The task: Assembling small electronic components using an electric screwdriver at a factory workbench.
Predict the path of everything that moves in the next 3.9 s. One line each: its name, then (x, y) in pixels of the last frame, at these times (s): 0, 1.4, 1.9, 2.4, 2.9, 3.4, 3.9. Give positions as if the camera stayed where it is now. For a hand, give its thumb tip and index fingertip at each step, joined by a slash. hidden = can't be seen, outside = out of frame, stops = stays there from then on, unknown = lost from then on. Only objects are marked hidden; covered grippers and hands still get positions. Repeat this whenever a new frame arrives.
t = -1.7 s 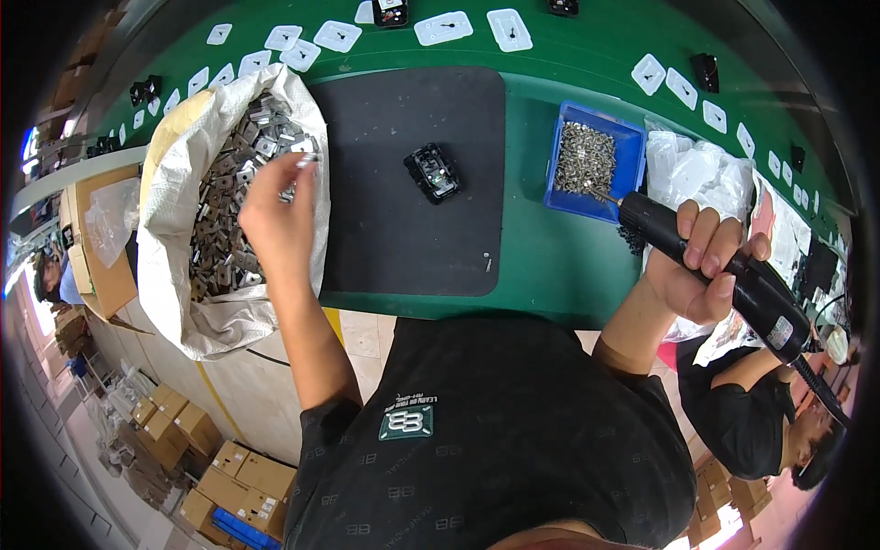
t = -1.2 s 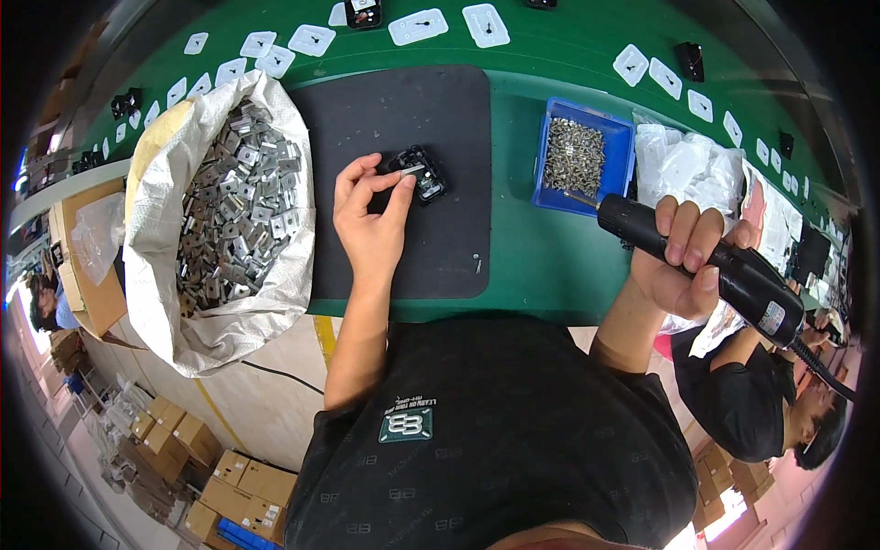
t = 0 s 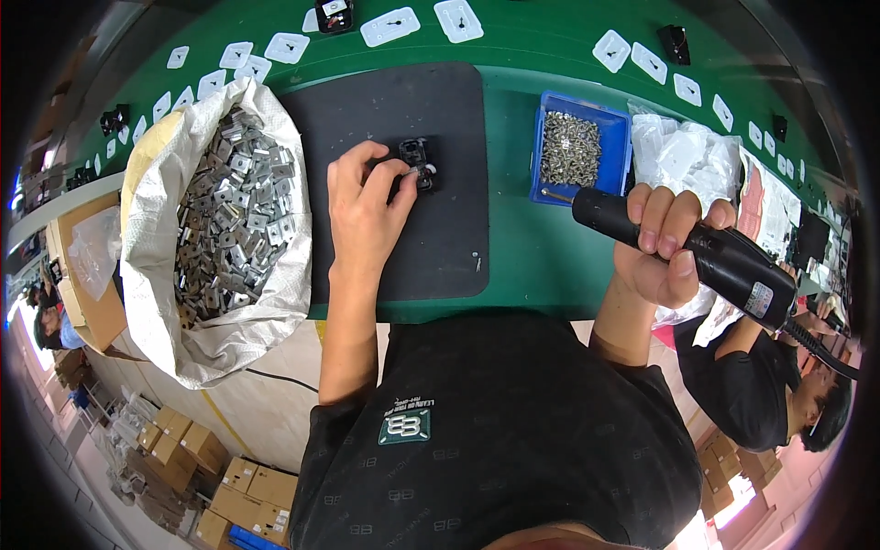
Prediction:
black electric screwdriver: (687, 250) (700, 259) (706, 266) (694, 307) (680, 316) (673, 312) (662, 321)
small metal bracket: (414, 170) (405, 151) stops
left hand: (407, 178)/(402, 168) (400, 160)/(394, 152) (403, 159)/(403, 127) (520, 245)/(523, 231) (489, 257)/(494, 247) (478, 253)/(484, 245) (475, 248)/(490, 247)
right hand: (679, 267)/(720, 211) (693, 275)/(733, 223) (708, 304)/(752, 249) (699, 366)/(752, 310) (708, 383)/(769, 324) (701, 380)/(762, 320) (663, 385)/(726, 357)

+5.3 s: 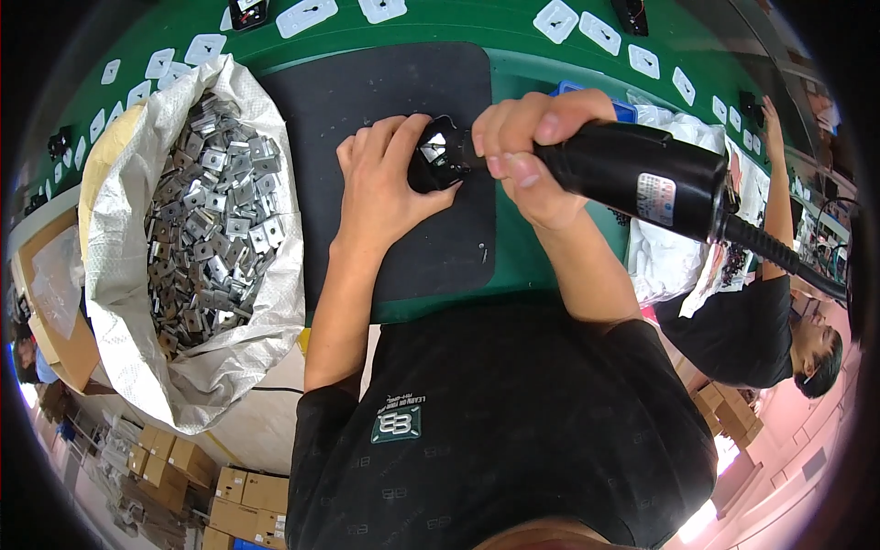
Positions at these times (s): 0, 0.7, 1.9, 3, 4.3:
black electric screwdriver: (605, 165) (703, 164) (729, 212) (705, 192) (724, 227)
black plastic housing: (437, 154) (447, 55) outside stops
black plastic housing: (630, 14) (630, 14) outside (404, 151) (404, 151)
small metal bracket: (435, 147) (462, 45) hidden outside outside
left hand: (446, 182)/(429, 121) (466, 84)/(452, 13) (596, 29)/(591, 5) (275, 179)/(261, 159) (367, 159)/(364, 114)
right hand: (503, 165)/(552, 122) (668, 130)/(706, 113) (694, 189)/(720, 161) (706, 181)/(721, 149) (739, 232)/(760, 183)

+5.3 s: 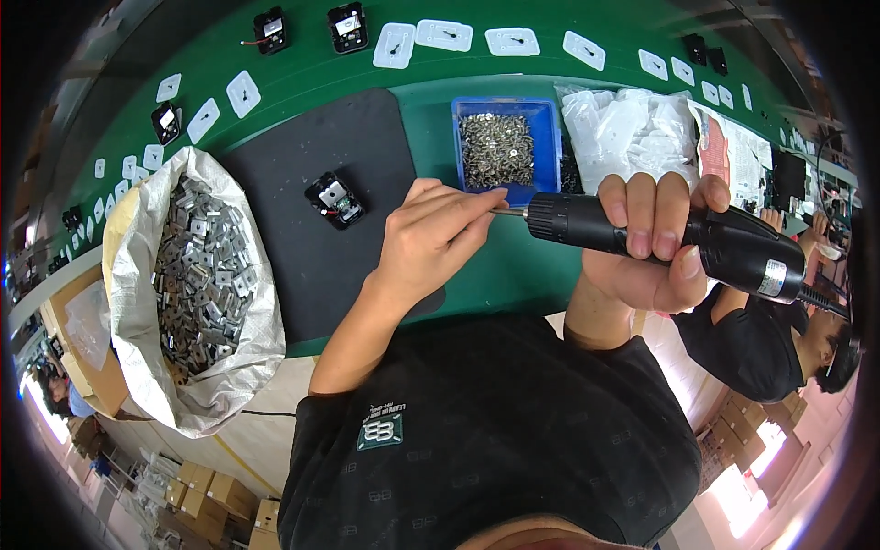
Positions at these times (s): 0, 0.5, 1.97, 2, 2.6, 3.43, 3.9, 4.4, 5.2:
black electric screwdriver: (667, 239) (651, 229) (492, 158) (493, 159) (462, 165) (482, 51) (466, 78) (480, 120) (480, 120)
black plastic housing: (334, 201) (334, 201) (352, 201) (353, 201) (355, 198) outside stops
small metal bracket: (333, 195) (333, 195) (348, 195) (349, 196) (349, 192) outside stops
left hand: (481, 214)/(497, 192) (454, 227)/(463, 199) (377, 223)/(341, 170) (377, 223)/(342, 170) (379, 220)/(345, 169) outside (443, 15)/outside (368, 209)/(338, 180) (433, 253)/(419, 198)
right hand: (685, 279)/(724, 198) (653, 258)/(681, 162) (357, 188)/(381, 126) (357, 188)/(381, 127) (336, 210)/(352, 165) (476, 107)/(538, 42) (671, 187)/(672, 172) (688, 180)/(688, 174) (570, 183)/(571, 174)

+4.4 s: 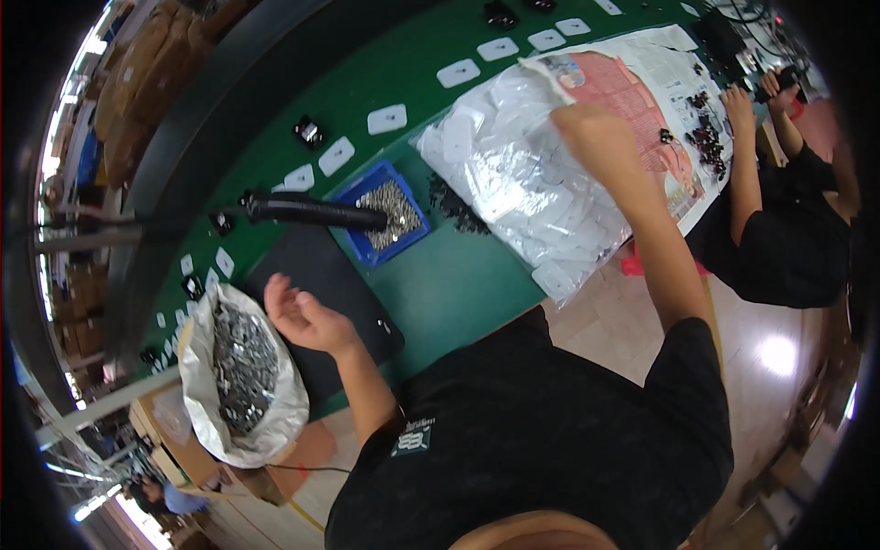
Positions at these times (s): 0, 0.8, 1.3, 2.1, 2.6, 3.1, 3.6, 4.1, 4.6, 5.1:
white plastic cover plate: hidden (375, 307) (388, 299) (401, 301) (395, 317) (392, 307) stops
small black pin: hidden hidden hidden (397, 297) (386, 311) (387, 307) (387, 301) (392, 302) (392, 305) (384, 306)
left hand: (303, 295)/(277, 283) (371, 309)/(355, 276) (384, 318)/(362, 278) (394, 310)/(381, 274) (395, 324)/(381, 280) (393, 310)/(375, 285) (395, 308)/(387, 296) (404, 312)/(399, 305) stops
right hand: (566, 124)/(563, 119) (465, 206)/(465, 198) (463, 216)/(458, 204) (417, 301)/(406, 294) (403, 313)/(390, 306) (404, 305)/(393, 294) (398, 303)/(392, 288) (408, 302)/(402, 296) (406, 303)/(403, 298) (398, 299)/(389, 285)

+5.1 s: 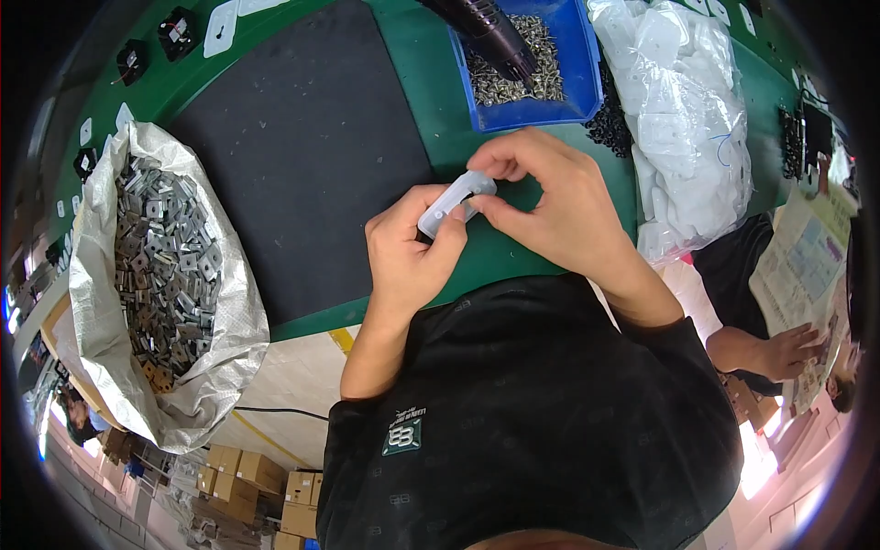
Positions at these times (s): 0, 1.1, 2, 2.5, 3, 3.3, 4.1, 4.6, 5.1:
white plastic cover plate: (455, 202) (461, 207) outside outside stops
white plastic cover plate: hidden hidden hidden hidden (698, 121) (684, 111) (685, 167) (512, 190) (523, 177)
small black pin: (467, 199) hidden hidden outside stops
left hand: (458, 210)/(455, 198) (459, 213)/(459, 199) (488, 210)/(497, 187) (571, 216)/(584, 200) (561, 220)/(576, 203) (530, 213)/(550, 198) (563, 199)/(563, 156) (517, 191)/(516, 170) (518, 190)/(520, 161)
right hand: (487, 193)/(488, 168) (484, 209)/(483, 183) outside (707, 126)/(704, 119) (693, 121)/(698, 106) (684, 120)/(682, 101) (702, 185)/(708, 176) (599, 155)/(606, 147) (586, 183)/(593, 173)

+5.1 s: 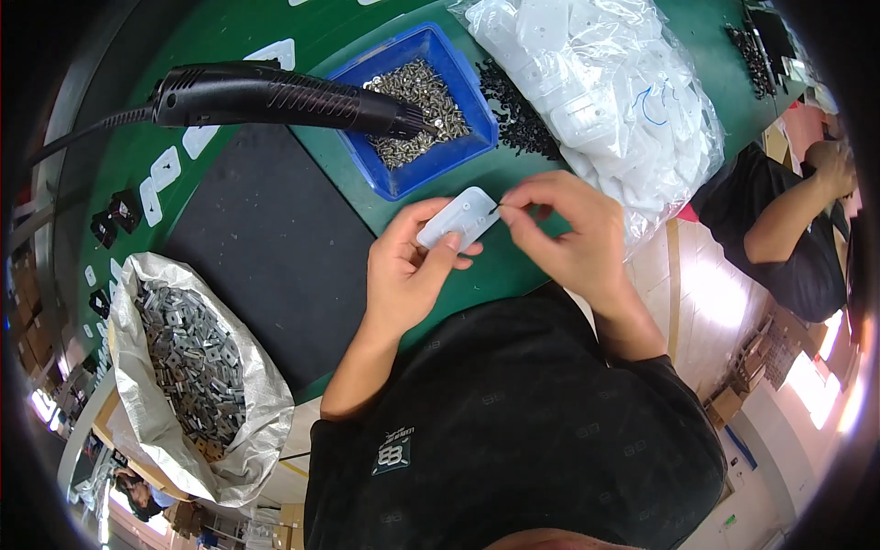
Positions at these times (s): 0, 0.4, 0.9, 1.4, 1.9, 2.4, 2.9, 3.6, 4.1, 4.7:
white plastic cover plate: (458, 220) (443, 230) (430, 225) (452, 230) (448, 231) (454, 234) (447, 233) outside (369, 4) (369, 4)
white plastic cover plate: hidden hidden hidden hidden hidden hidden hidden hidden (644, 65) (511, 233)
small black pin: (495, 208) (470, 225) (457, 250) (464, 231) (460, 232) (468, 231) (458, 230) (406, 80) (375, 0) (375, 0)
left hand: (456, 234)/(452, 205) (450, 237)/(443, 203) (421, 234)/(404, 199) (450, 247)/(444, 225) (450, 243)/(445, 235) (450, 241)/(448, 235) (443, 238)/(435, 245) (430, 240)/(432, 229) (444, 247)/(450, 243) (472, 276)/(473, 235)
right hand: (515, 208)/(518, 197) (480, 231)/(481, 219) (468, 254)/(474, 243) (484, 238)/(485, 228) (481, 236)/(482, 226) (467, 239)/(478, 204) (464, 236)/(474, 204) outside (641, 64)/(654, 54) (537, 229)/(532, 202)

